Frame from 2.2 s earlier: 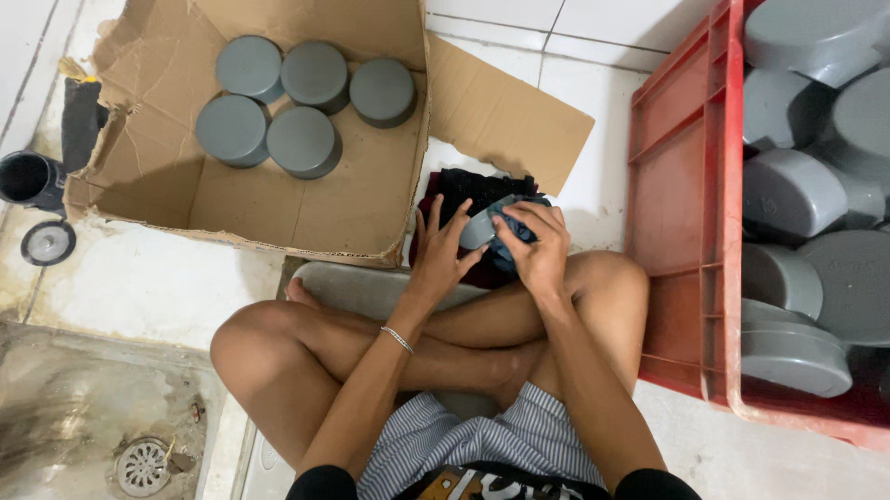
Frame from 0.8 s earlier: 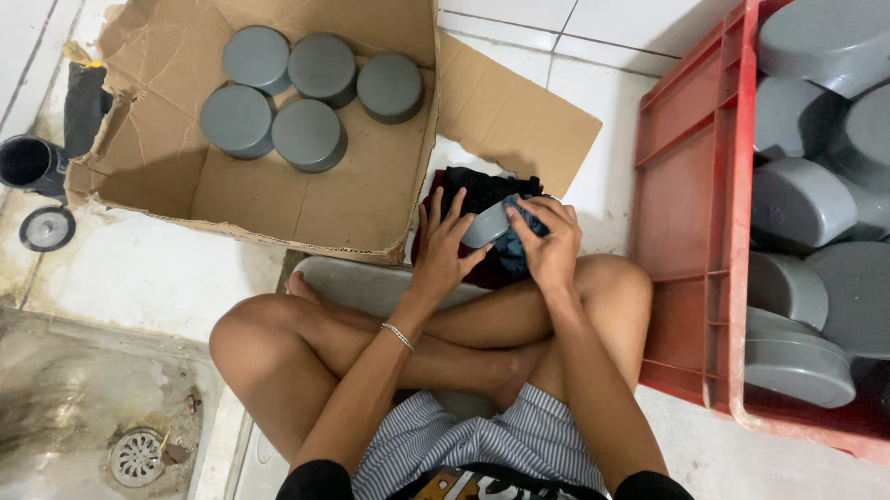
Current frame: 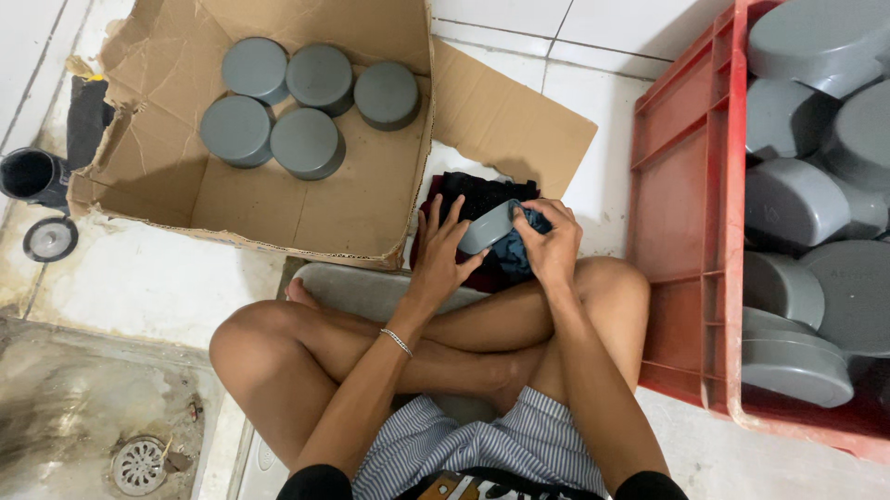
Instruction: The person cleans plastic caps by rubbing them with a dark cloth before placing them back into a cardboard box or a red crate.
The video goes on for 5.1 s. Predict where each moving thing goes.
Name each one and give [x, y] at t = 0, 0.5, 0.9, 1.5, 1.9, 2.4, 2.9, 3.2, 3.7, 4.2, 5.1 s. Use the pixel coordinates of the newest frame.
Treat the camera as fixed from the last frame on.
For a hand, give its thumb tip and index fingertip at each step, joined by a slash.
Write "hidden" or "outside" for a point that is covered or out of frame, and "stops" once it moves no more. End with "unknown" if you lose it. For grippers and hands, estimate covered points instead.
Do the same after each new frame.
left hand: [486, 252]/[473, 226] [485, 252]/[467, 229] [487, 248]/[463, 212] [490, 244]/[477, 221] [491, 248]/[483, 217] [485, 251]/[475, 221] [486, 251]/[476, 215] [485, 251]/[470, 207] [486, 253]/[475, 217] [486, 252]/[470, 218] [480, 251]/[461, 216]
right hand: [517, 211]/[520, 205] [515, 204]/[519, 201] [520, 204]/[523, 200] [526, 204]/[535, 197] [486, 229]/[493, 217] [521, 207]/[525, 205] [482, 230]/[486, 222] [512, 208]/[515, 203] [480, 228]/[484, 220] [511, 209]/[517, 202] [500, 216]/[506, 205]

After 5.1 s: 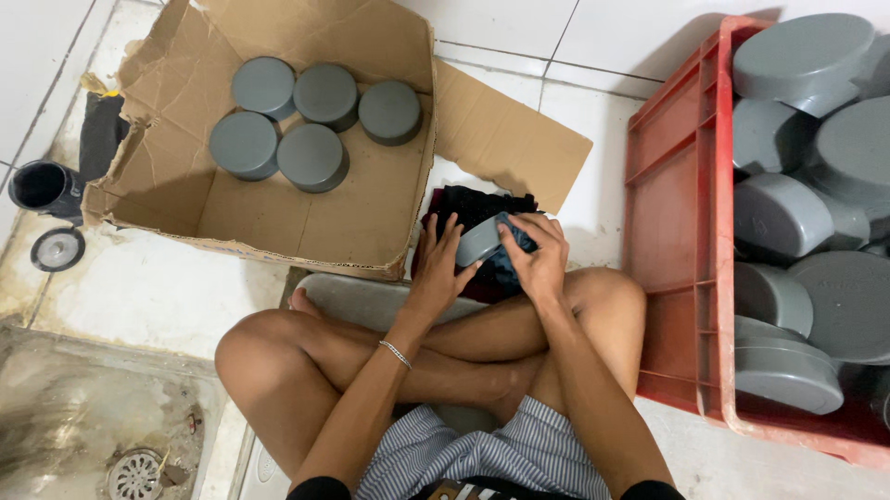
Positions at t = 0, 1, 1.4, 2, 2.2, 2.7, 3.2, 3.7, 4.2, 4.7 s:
right hand: [500, 227]/[505, 217] [478, 245]/[484, 231] [514, 221]/[513, 219] [484, 244]/[487, 234] [495, 237]/[499, 228] [484, 243]/[488, 234] [506, 224]/[508, 218] [513, 223]/[516, 220] [475, 251]/[477, 243] [516, 221]/[517, 222]

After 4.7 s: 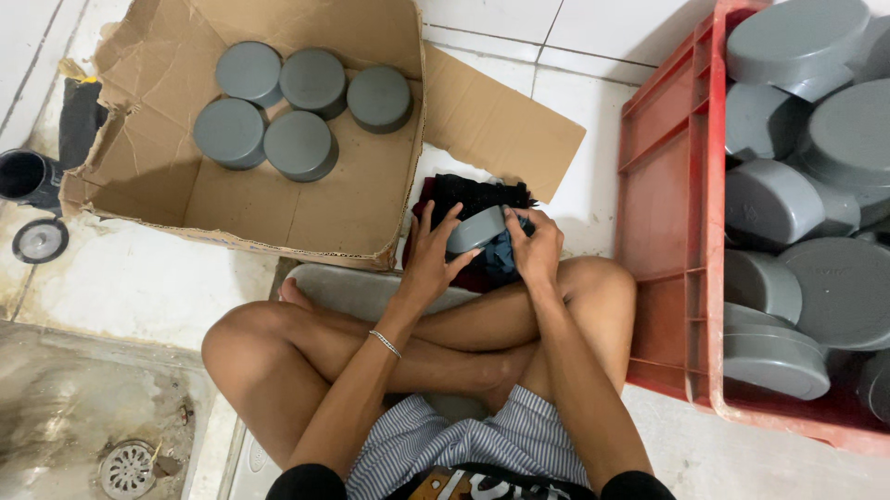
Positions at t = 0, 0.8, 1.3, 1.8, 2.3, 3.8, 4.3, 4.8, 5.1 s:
dark blue cloth: [503, 250] [500, 247] [517, 250] [488, 232] [495, 246] [473, 236] [493, 242] [502, 259] [480, 239]
left hand: [480, 252]/[462, 221] [476, 251]/[459, 223] [467, 234]/[446, 218] [480, 279]/[432, 219] [478, 276]/[440, 213] [474, 274]/[439, 214] [475, 275]/[440, 213] [472, 275]/[439, 215] [468, 273]/[439, 215]
right hand: [507, 210]/[508, 211] [495, 212]/[496, 207] [520, 206]/[525, 201] [473, 221]/[477, 214] [485, 233]/[490, 229] [453, 227]/[452, 222] [485, 222]/[486, 216] [489, 246]/[493, 239] [458, 232]/[456, 227]

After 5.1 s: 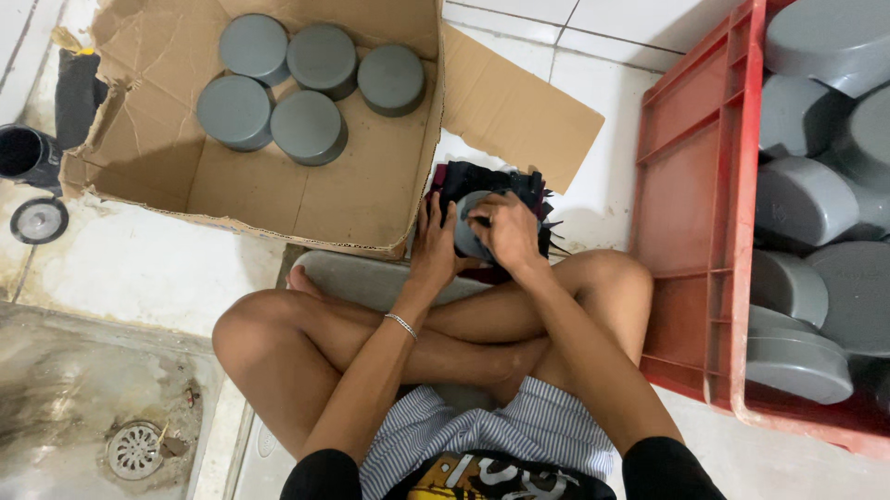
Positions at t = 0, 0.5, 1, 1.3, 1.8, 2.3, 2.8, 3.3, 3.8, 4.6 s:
dark blue cloth: [494, 231] [502, 233] [511, 249] [479, 244] [495, 231] [508, 233] [515, 252] [497, 252] [495, 234] [504, 257]
right hand: [472, 223]/[469, 218] [488, 209]/[492, 205] [501, 217]/[505, 215] [461, 236]/[462, 232] [473, 214]/[474, 213] [496, 209]/[498, 206] [505, 234]/[505, 232] [481, 248]/[480, 245] [473, 225]/[472, 222] [488, 252]/[489, 247]

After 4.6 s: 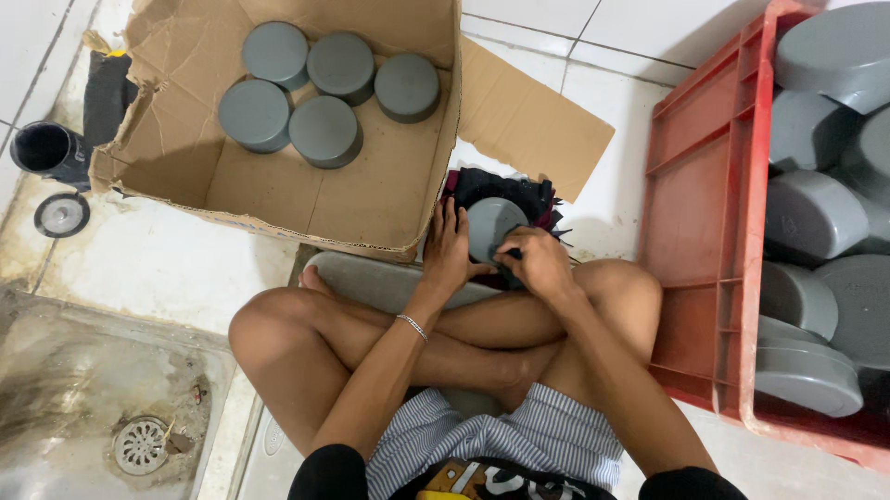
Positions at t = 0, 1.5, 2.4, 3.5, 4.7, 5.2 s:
gray plastic cap: [495, 229] [422, 134] [383, 139] [387, 130] [397, 146] [397, 146]
dark blue cloth: [513, 264] [548, 231] stops
gray plastic cap: [857, 311] [857, 311] [857, 311] [857, 311] [857, 311] [836, 304]
left hand: [494, 274]/[463, 211] [424, 205]/[391, 106] [378, 184]/[377, 121] [388, 168]/[386, 153] [707, 229]/[714, 211] [885, 346]/outside
right hand: [498, 257]/[499, 253] [432, 202]/[448, 83] [393, 167]/[400, 112] [421, 144]/[426, 145] [734, 247]/[732, 221] outside

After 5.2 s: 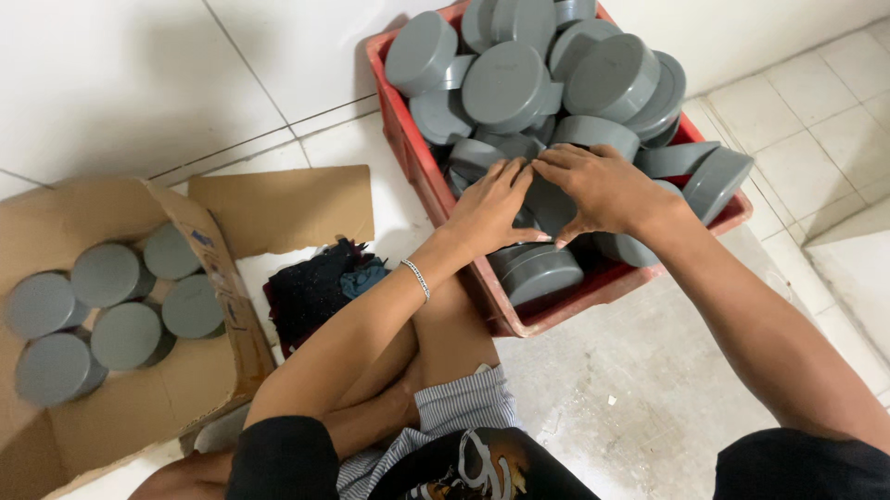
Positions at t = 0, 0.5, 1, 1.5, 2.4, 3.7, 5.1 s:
dark blue cloth: [363, 281] [363, 281] [363, 281] [363, 281] hidden [356, 277] [324, 326]
gray plastic cap: [555, 199] [553, 206] [554, 195] [541, 189] [356, 256] [346, 301] [348, 296]
left hand: [543, 236]/[531, 169] [574, 241]/[540, 155] [563, 247]/[558, 138] [535, 239]/[546, 135] [355, 316]/[316, 245] [345, 346]/[313, 291] [330, 331]/[292, 301]
right hand: [561, 248]/[534, 167] [582, 241]/[548, 162] [590, 233]/[563, 146] [560, 236]/[552, 133] [360, 312]/[324, 263] [352, 276]/[347, 261] [326, 338]/[314, 328]

